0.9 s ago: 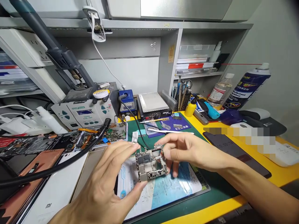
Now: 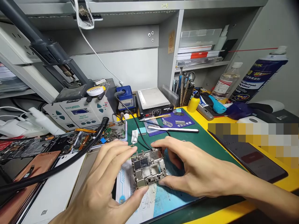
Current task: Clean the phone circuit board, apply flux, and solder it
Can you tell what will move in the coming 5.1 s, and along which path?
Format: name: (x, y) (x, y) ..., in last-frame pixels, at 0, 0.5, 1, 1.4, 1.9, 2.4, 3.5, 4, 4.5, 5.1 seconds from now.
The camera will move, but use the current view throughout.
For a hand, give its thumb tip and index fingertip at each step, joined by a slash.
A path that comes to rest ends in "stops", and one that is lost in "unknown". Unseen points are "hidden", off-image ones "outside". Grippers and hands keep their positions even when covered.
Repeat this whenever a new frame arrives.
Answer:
phone circuit board: (149, 167) (151, 168) (152, 173) (152, 172) (151, 171) (153, 174) stops
silver-white pen-shaped tool: (174, 129) (174, 129) (174, 129) (174, 129) (174, 129) (165, 129) (157, 138) (159, 134) (172, 122) hidden
left hand: (136, 177)/(137, 151) (139, 178)/(139, 155) (143, 184)/(140, 160) (144, 182)/(140, 160) (143, 181)/(142, 158) (143, 185)/(142, 160) (142, 190)/(141, 161) (141, 189)/(142, 162) (140, 189)/(139, 159) (143, 190)/(141, 161)
right hand: (163, 182)/(151, 148) (155, 181)/(151, 151) (142, 170)/(149, 162) (151, 159)/(147, 154) (172, 121)/(172, 127) (174, 130)/(169, 131) (169, 135)/(162, 136) (177, 134)/(168, 132) (183, 125)/(180, 124) (158, 138)/(159, 134)

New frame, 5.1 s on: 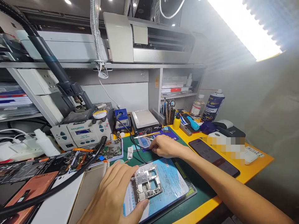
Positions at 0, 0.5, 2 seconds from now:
right hand: (150, 152)/(151, 149) (151, 153)/(154, 152) (154, 137)/(155, 133)

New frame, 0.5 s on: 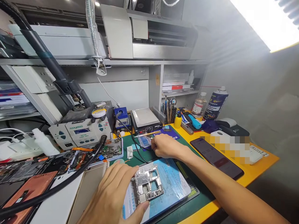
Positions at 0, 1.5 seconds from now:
right hand: (151, 153)/(155, 151) (155, 136)/(156, 132)

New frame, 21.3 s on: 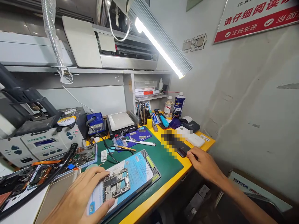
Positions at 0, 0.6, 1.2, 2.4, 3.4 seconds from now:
phone circuit board: (116, 184) (117, 182) (116, 178) (112, 175) (118, 153)
thin gold-handled tool: (125, 148) (121, 146) (133, 133) (129, 133) (132, 123)
left hand: (106, 195)/(107, 173) (111, 195)/(110, 175) (110, 193)/(109, 170) (111, 182)/(105, 167) (109, 147)/(119, 142)
right hand: (188, 153)/(188, 159) (124, 147)/(127, 144) (131, 130)/(128, 132) (123, 138)/(128, 139) (123, 128)/(124, 135)

